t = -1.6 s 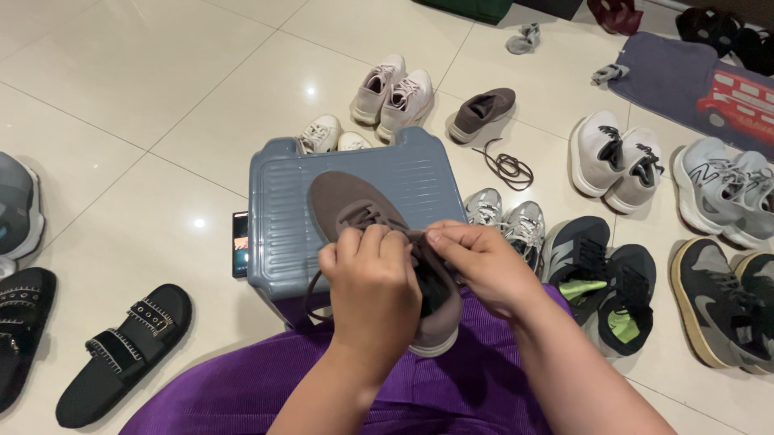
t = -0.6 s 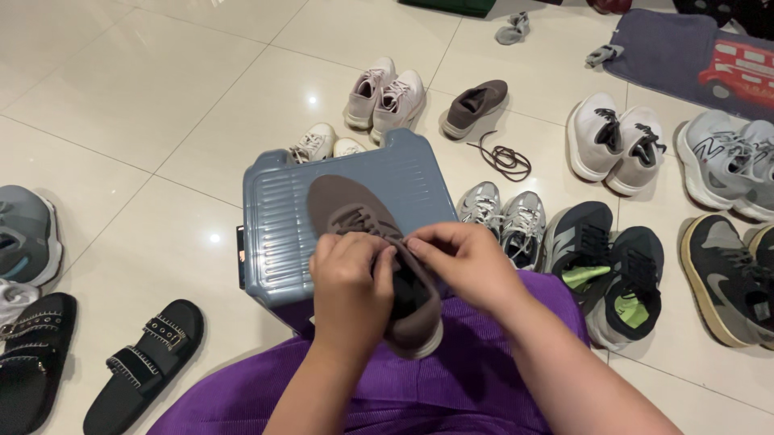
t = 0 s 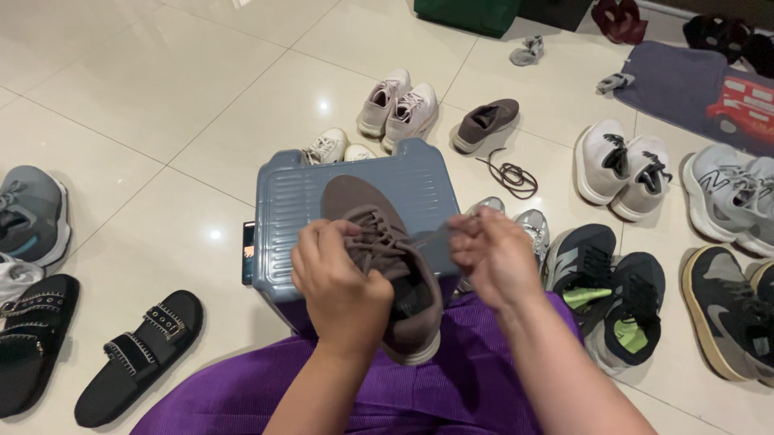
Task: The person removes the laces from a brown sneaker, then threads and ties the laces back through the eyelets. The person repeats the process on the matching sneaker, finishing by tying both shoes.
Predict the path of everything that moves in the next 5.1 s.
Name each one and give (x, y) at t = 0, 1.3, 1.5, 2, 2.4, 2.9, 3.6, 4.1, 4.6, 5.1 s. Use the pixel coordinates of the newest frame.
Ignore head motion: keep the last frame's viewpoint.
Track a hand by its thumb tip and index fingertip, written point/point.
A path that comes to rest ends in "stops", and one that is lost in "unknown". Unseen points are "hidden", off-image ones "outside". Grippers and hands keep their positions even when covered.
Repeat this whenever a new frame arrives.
brown sneaker: (387, 262) (374, 255) (372, 248) (389, 209) (378, 224) (392, 237) (404, 266) stops
brown shoelace: (393, 242) (372, 238) (369, 223) (369, 222) (376, 223) (393, 246) (409, 266) (401, 263) (410, 265) (410, 258)
left hand: (365, 271)/(354, 231) (373, 278)/(342, 218) (361, 263)/(335, 205) (375, 257)/(366, 263) (369, 243)/(354, 265) (368, 282)/(371, 299) (388, 284)/(390, 292) (384, 281)/(387, 291) (387, 282)/(390, 281) (382, 279)/(391, 274)
right hand: (487, 209)/(473, 219) (392, 280)/(384, 209) (401, 261)/(393, 177) (370, 272)/(410, 179) (428, 203)/(470, 169) (442, 161)/(474, 141) (430, 283)/(433, 268) (414, 272)/(412, 257) (464, 265)/(458, 244) (437, 273)/(442, 263)

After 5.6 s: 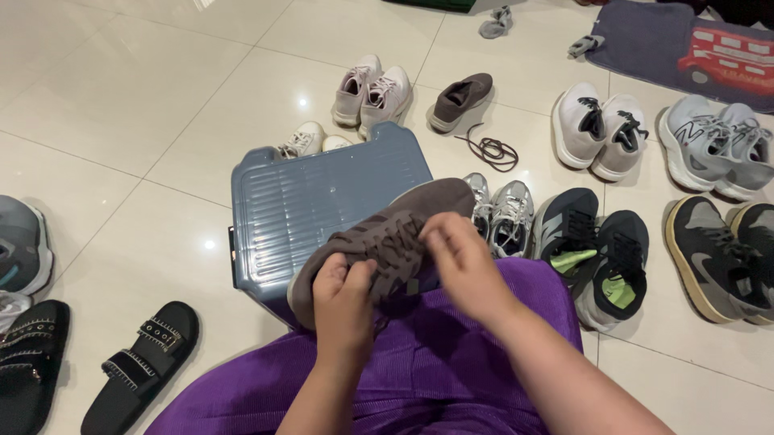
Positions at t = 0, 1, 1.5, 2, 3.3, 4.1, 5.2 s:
brown sneaker: (381, 245) (388, 268) (384, 273) (381, 276) (532, 131) (527, 141) (527, 141)
brown shoelace: (492, 150) (492, 150) (492, 150) (492, 150) (492, 150) (472, 142) (483, 113)
brown shoelace: (392, 244) (381, 253) (374, 256) (376, 257) (532, 129) stops
left hand: (366, 262)/(372, 261) (374, 263)/(368, 257) (367, 263)/(366, 249) (364, 273)/(368, 245) (485, 176)/(484, 137) (473, 143)/(472, 137) (477, 114)/(470, 117)
right hand: (428, 238)/(427, 236) (391, 258)/(398, 258) (384, 260)/(386, 258) (393, 252)/(395, 247) (541, 169)/(539, 179) (475, 158)/(478, 151) (438, 134)/(437, 133)

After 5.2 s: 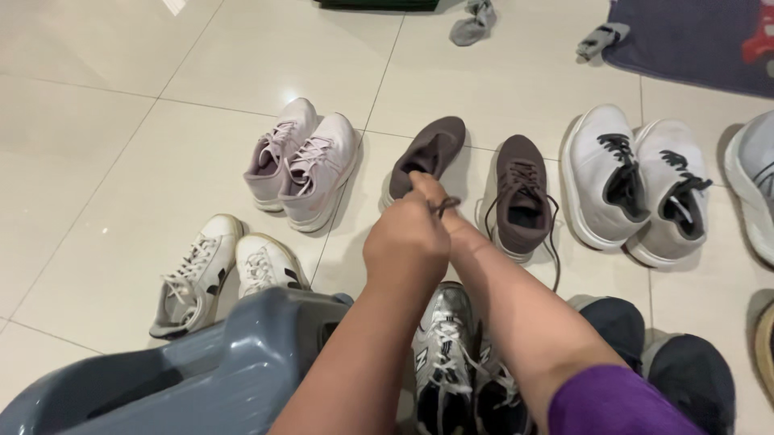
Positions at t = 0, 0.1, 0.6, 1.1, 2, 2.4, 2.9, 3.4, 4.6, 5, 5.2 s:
brown sneaker: (428, 157) (426, 160) outside outside outside outside outside outside outside outside outside
brown shoelace: (444, 205) (438, 195) hidden outside hidden hidden hidden hidden outside outside outside
right hand: (399, 200)/(399, 196) (401, 204)/(398, 201) outside outside unknown

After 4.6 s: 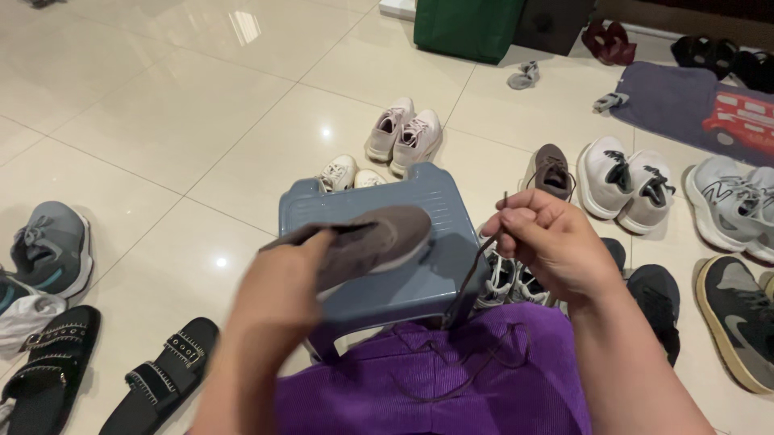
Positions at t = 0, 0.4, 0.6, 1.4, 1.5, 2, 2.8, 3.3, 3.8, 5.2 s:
brown sneaker: (351, 247) (331, 247) (320, 251) (365, 216) (364, 210) (358, 198) (354, 196) (366, 198) (362, 196) (363, 210)
brown shoelace: (469, 284) (445, 346) (434, 348) (468, 315) (481, 315) (485, 313) (478, 309) (481, 296) (483, 294) (444, 352)
left hand: (305, 285)/(326, 238) (355, 255)/(348, 257) (362, 254)/(359, 259) (422, 227)/(418, 227) (435, 223)/(428, 225) (430, 217)/(428, 221) (417, 219)/(418, 220) (427, 230)/(422, 224) (423, 225)/(415, 219) (390, 238)/(391, 235)
right hand: (508, 213)/(497, 203) (397, 216)/(393, 208) (384, 227)/(379, 221) (438, 220)/(437, 214) (446, 216)/(446, 210) (446, 212)/(449, 206) (435, 218)/(431, 209) (449, 222)/(446, 219) (451, 233)/(449, 213) (400, 235)/(412, 222)

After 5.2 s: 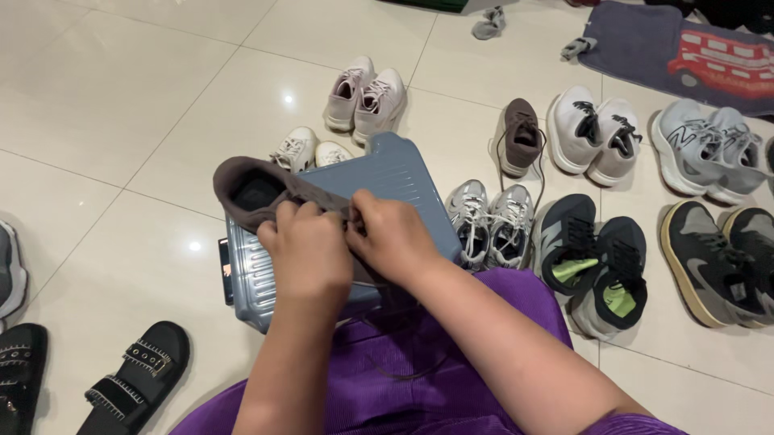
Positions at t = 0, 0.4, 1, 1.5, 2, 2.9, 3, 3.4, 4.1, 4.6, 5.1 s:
brown sneaker: (302, 208) (303, 209) (302, 227) (305, 230) stops
brown shoelace: (405, 350) (405, 346) (268, 238) (210, 267) (294, 235) (394, 349) (400, 327) (371, 349) (325, 348) (397, 299) (390, 303)
left hand: (337, 235)/(338, 231) (325, 239)/(325, 228) (147, 268)/(154, 283) outside (251, 306)/(232, 308) (376, 288)/(401, 299) (389, 311)/(409, 328) (334, 386)/(335, 377) (294, 388)/(300, 376) (323, 326)/(329, 319) (377, 311)/(374, 306)
right hand: (348, 230)/(360, 215) (351, 236)/(333, 217) (352, 235)/(338, 217) (349, 235)/(338, 217) (405, 303)/(438, 294) (434, 328)/(428, 339) (414, 258)/(403, 285) (407, 242)/(413, 262) (375, 329)/(352, 283) (472, 285)/(459, 280) (406, 315)/(391, 300)

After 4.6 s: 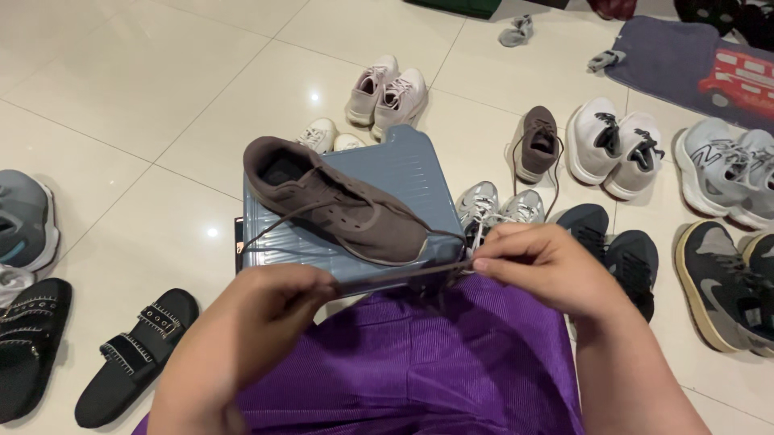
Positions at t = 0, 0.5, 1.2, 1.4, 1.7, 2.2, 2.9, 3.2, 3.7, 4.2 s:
brown sneaker: (537, 144) (537, 144) (537, 144) (537, 144) (537, 144) (539, 152) (415, 204) (412, 222) (414, 232) (414, 232)
brown sneaker: (333, 202) (333, 202) (351, 212) (324, 193) (308, 180) (282, 171) (290, 184) stops
brown shoelace: (405, 275) (399, 279) (407, 224) (415, 225) (443, 203) (356, 160) (316, 146) stops
brown shoelace: (541, 130) (541, 130) (541, 130) (541, 130) (541, 130) (548, 137) (419, 178) (410, 190) (469, 156) (484, 152)
left hand: (333, 296)/(339, 291) (385, 288)/(383, 283) (373, 228)/(370, 220) (351, 193)/(347, 188) (327, 181)/(312, 183) (291, 186)/(274, 174) (380, 220)/(374, 226) (370, 194)/(365, 225) (513, 55)/(515, 79) (492, 129)/(500, 112)
right hand: (480, 273)/(468, 268) (413, 296)/(400, 280) (410, 231)/(414, 219) (442, 210)/(451, 190) (532, 181)/(543, 167) (520, 176)/(531, 164) (406, 292)/(408, 263) (434, 208)/(449, 188) (508, 99)/(488, 125) (516, 101)/(502, 79)

